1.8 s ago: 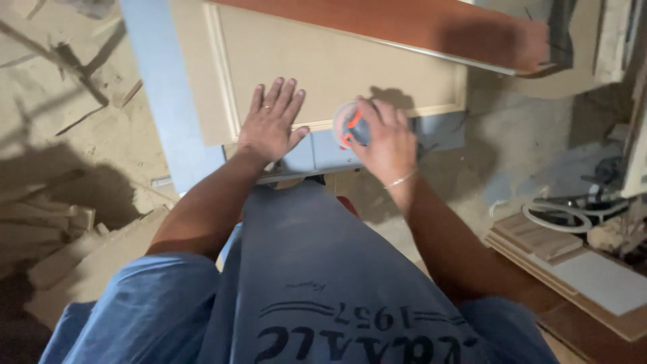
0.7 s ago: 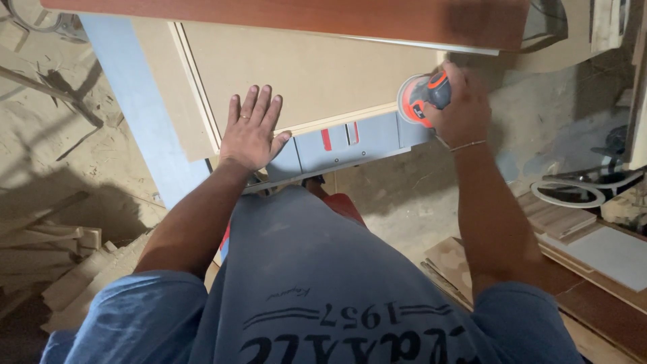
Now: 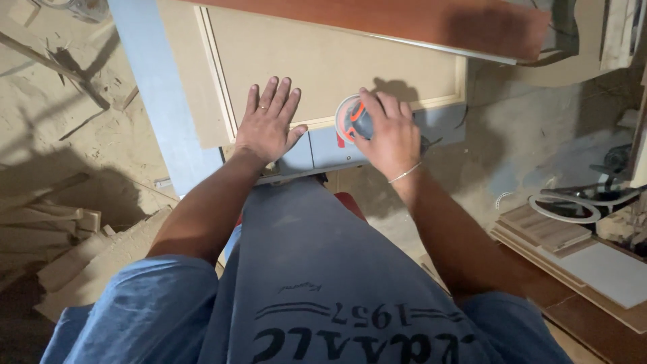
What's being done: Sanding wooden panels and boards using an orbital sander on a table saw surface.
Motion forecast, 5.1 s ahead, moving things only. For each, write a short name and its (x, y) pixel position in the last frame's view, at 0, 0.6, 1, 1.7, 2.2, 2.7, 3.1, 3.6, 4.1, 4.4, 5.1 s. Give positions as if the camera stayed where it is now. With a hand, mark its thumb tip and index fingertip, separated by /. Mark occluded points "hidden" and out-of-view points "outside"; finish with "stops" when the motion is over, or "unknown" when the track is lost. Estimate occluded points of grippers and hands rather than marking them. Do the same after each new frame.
orange and black orbital sander: (358, 119) (363, 121) (438, 103) (372, 124) (305, 137) (273, 144) (254, 151) (244, 156) (296, 141) (288, 146) (264, 148)
left hand: (309, 128)/(298, 92) (309, 127)/(300, 93) (315, 127)/(304, 89) (397, 196)/(401, 175) (406, 146)/(394, 132) (394, 142)/(386, 130) (396, 141)/(396, 100) (393, 142)/(395, 105) (379, 160)/(383, 121) (387, 158)/(383, 119) (385, 164)/(381, 126)
right hand: (358, 136)/(362, 92) (364, 135)/(363, 96) (437, 117)/(448, 79) (375, 133)/(363, 101) (315, 143)/(285, 118) (286, 150)/(250, 130) (268, 156)/(227, 135) (257, 157)/(215, 142) (312, 145)/(275, 124) (303, 150)/(268, 131) (279, 152)/(238, 131)

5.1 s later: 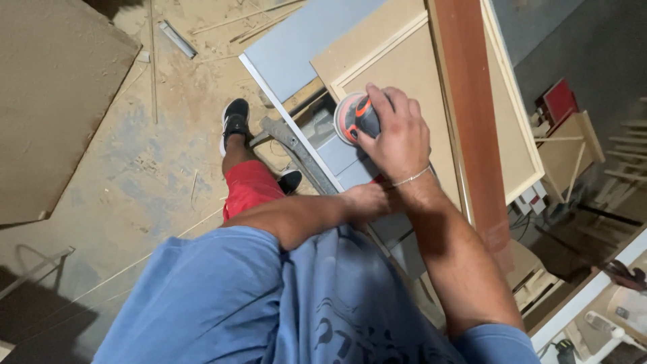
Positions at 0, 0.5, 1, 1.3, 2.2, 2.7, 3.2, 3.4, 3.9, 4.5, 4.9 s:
orange and black orbital sander: (360, 118) (351, 102) (353, 78) (368, 52) (388, 21) (335, 59) (376, 28) (380, 25) (334, 63) (376, 99) (480, 225)
left hand: (366, 232)/(397, 209) (356, 221)/(379, 193) (367, 202)/(394, 187) (372, 186)/(395, 183) (353, 210)/(393, 179) (353, 212)/(390, 181) (358, 208)/(393, 182) (353, 215)/(394, 180) (356, 210)/(393, 178) (347, 214)/(384, 181) (352, 221)/(393, 180)
right hand: (358, 134)/(370, 87) (352, 121)/(359, 73) (353, 98)/(362, 42) (367, 68)/(384, 11) (391, 25)/outside (335, 78)/(345, 20) (377, 39)/outside (383, 33)/outside (334, 82)/(344, 26) (368, 115)/(385, 79) (467, 235)/(513, 214)

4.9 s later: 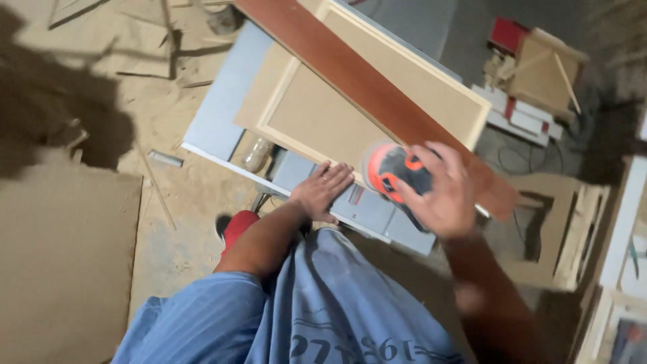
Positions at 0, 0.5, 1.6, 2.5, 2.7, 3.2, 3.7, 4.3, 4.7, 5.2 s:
orange and black orbital sander: (399, 172) (518, 349) outside (627, 184) (611, 157) (596, 138) (587, 128) (581, 126) (577, 126) (572, 125)
long reddish-brown board: (359, 89) (359, 89) (359, 89) (381, 134) (355, 140) (342, 153) (371, 154) (377, 146) (377, 199) (378, 276)
left hand: (338, 227)/(353, 177) (343, 227)/(354, 178) (489, 260)/(472, 236) (464, 223)/(456, 231) (430, 239)/(412, 250) (384, 241)/(373, 238) (392, 215)/(396, 237) (358, 192)/(355, 223) unknown
right hand: (398, 186)/(414, 150) (539, 361)/(575, 357) outside (635, 183)/(645, 154) (613, 158)/(630, 127) (600, 133)/(607, 103) (596, 125)/(601, 97) (594, 123)/(597, 93) (590, 124)/(591, 98) (578, 121)/(577, 99)

